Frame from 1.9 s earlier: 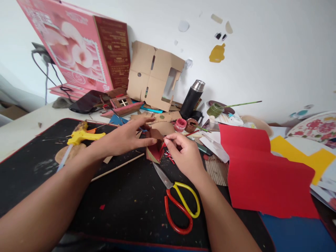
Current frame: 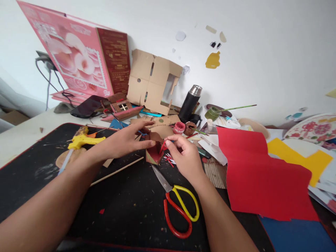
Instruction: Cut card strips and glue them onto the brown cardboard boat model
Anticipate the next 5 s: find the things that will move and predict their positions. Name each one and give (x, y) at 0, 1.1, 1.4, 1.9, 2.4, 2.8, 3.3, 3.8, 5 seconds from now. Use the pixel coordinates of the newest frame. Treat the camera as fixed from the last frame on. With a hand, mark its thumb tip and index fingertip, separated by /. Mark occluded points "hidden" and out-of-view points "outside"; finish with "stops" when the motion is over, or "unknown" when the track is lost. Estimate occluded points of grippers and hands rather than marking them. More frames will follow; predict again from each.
brown cardboard boat model: (154, 149) (154, 150) (154, 150) (154, 149) (153, 149) (153, 150) (154, 150) (154, 150) (149, 138)
left hand: (157, 142)/(156, 121) (157, 143)/(157, 122) (157, 143)/(156, 122) (156, 143)/(156, 122) (156, 144)/(156, 122) (157, 144)/(156, 123) (156, 144)/(156, 123) (156, 144)/(156, 123) (149, 137)/(149, 118)

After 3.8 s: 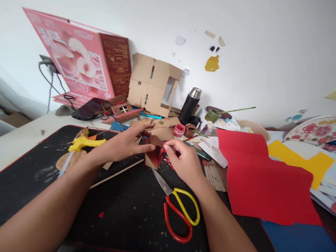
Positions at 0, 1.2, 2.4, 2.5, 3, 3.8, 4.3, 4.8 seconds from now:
brown cardboard boat model: (154, 153) (149, 140) (150, 140) (150, 139) (149, 141) (150, 139) (153, 142) (156, 149)
thin red card strip: (162, 150) (165, 147) (165, 147) (165, 147) (164, 148) (169, 144) (168, 146) (165, 147)
left hand: (156, 146)/(156, 125) (149, 140)/(149, 120) (149, 138)/(150, 122) (149, 138)/(149, 121) (149, 137)/(149, 121) (151, 137)/(149, 122) (156, 138)/(152, 121) (158, 145)/(157, 125)
right hand: (166, 146)/(164, 149) (171, 141)/(169, 145) (170, 141)/(168, 145) (170, 141)/(168, 146) (171, 141)/(168, 146) (175, 139)/(172, 143) (174, 139)/(172, 143) (171, 140)/(169, 145)

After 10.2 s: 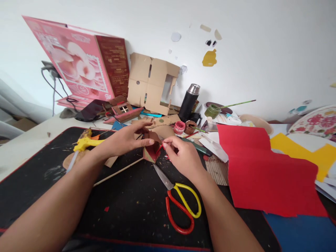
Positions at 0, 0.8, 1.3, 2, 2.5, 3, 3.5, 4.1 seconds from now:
brown cardboard boat model: (152, 148) (151, 148) (151, 149) (151, 141) hidden hidden hidden (145, 142)
thin red card strip: (161, 147) (160, 149) (160, 150) (165, 140) (165, 143) (163, 143) (162, 143) (151, 159)
left hand: (156, 141)/(155, 123) (156, 143)/(156, 125) (155, 143)/(155, 125) (154, 137)/(154, 121) (165, 145)/(164, 142) (163, 142)/(160, 145) (161, 144)/(160, 146) (148, 124)/(145, 128)
right hand: (165, 144)/(162, 145) (163, 147)/(161, 147) (164, 150)/(161, 150) (171, 137)/(171, 141) (166, 140)/(166, 144) (165, 141)/(165, 146) (164, 143)/(164, 146) (151, 156)/(151, 160)

